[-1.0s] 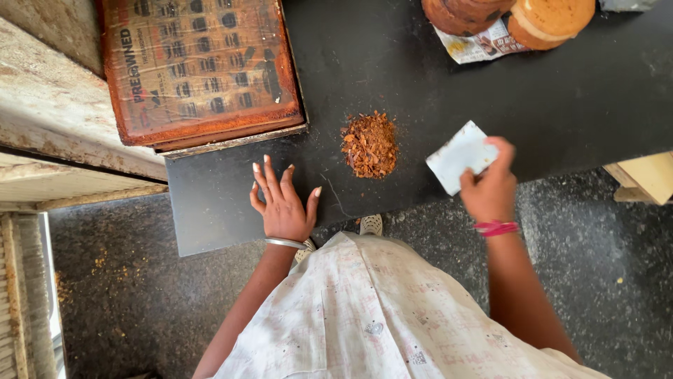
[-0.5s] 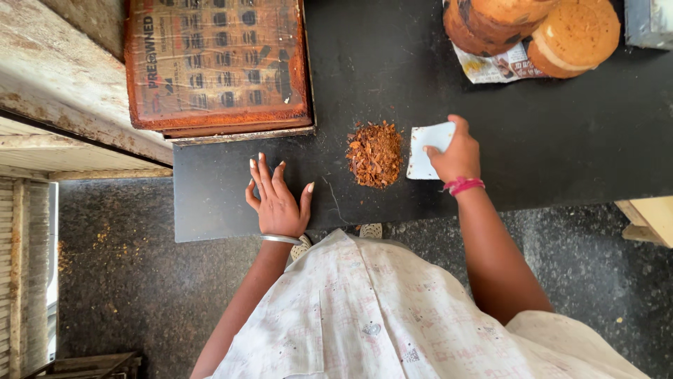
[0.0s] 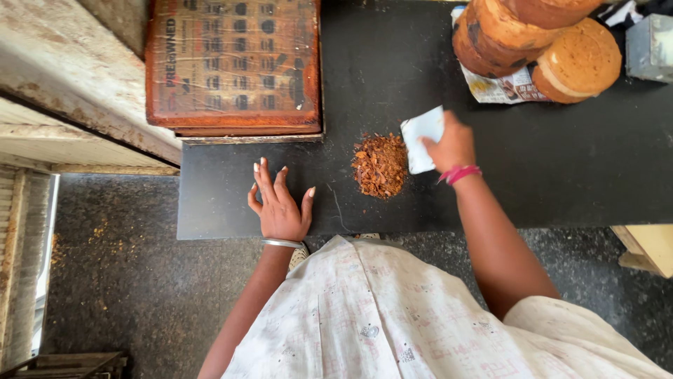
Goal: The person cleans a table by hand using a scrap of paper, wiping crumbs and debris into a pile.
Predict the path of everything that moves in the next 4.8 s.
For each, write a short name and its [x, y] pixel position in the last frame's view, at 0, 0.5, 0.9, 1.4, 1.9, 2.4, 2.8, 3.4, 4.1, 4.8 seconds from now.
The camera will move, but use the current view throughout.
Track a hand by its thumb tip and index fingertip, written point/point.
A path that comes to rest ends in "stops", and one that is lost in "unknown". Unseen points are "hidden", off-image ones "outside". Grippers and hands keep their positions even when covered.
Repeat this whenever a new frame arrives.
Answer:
white scrap of paper: [423, 139] [398, 79] [375, 93] [371, 121] [410, 128] [412, 143] [398, 155] [427, 161] [468, 156] [453, 159]
right hand: [425, 138]/[443, 121] [403, 82]/[411, 72] [383, 96]/[380, 84] [389, 121]/[383, 114] [425, 135]/[428, 126] [421, 146]/[429, 135] [411, 162]/[413, 151] [436, 167]/[448, 156] [473, 167]/[492, 156] [458, 160]/[482, 143]

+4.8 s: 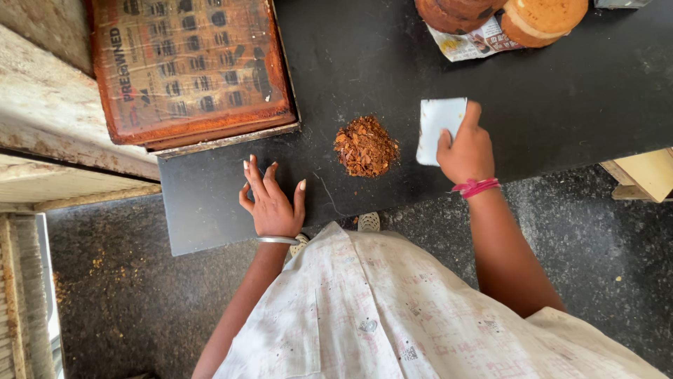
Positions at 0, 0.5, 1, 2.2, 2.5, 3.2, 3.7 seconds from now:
white scrap of paper: [441, 130] [435, 125] [460, 119] [423, 98] [544, 115] [546, 170] [463, 134]
right hand: [445, 130]/[466, 109] [439, 132]/[461, 112] [464, 130]/[479, 118] [427, 106]/[443, 91] [540, 123]/[561, 118] [540, 178]/[562, 168] [461, 147]/[479, 140]

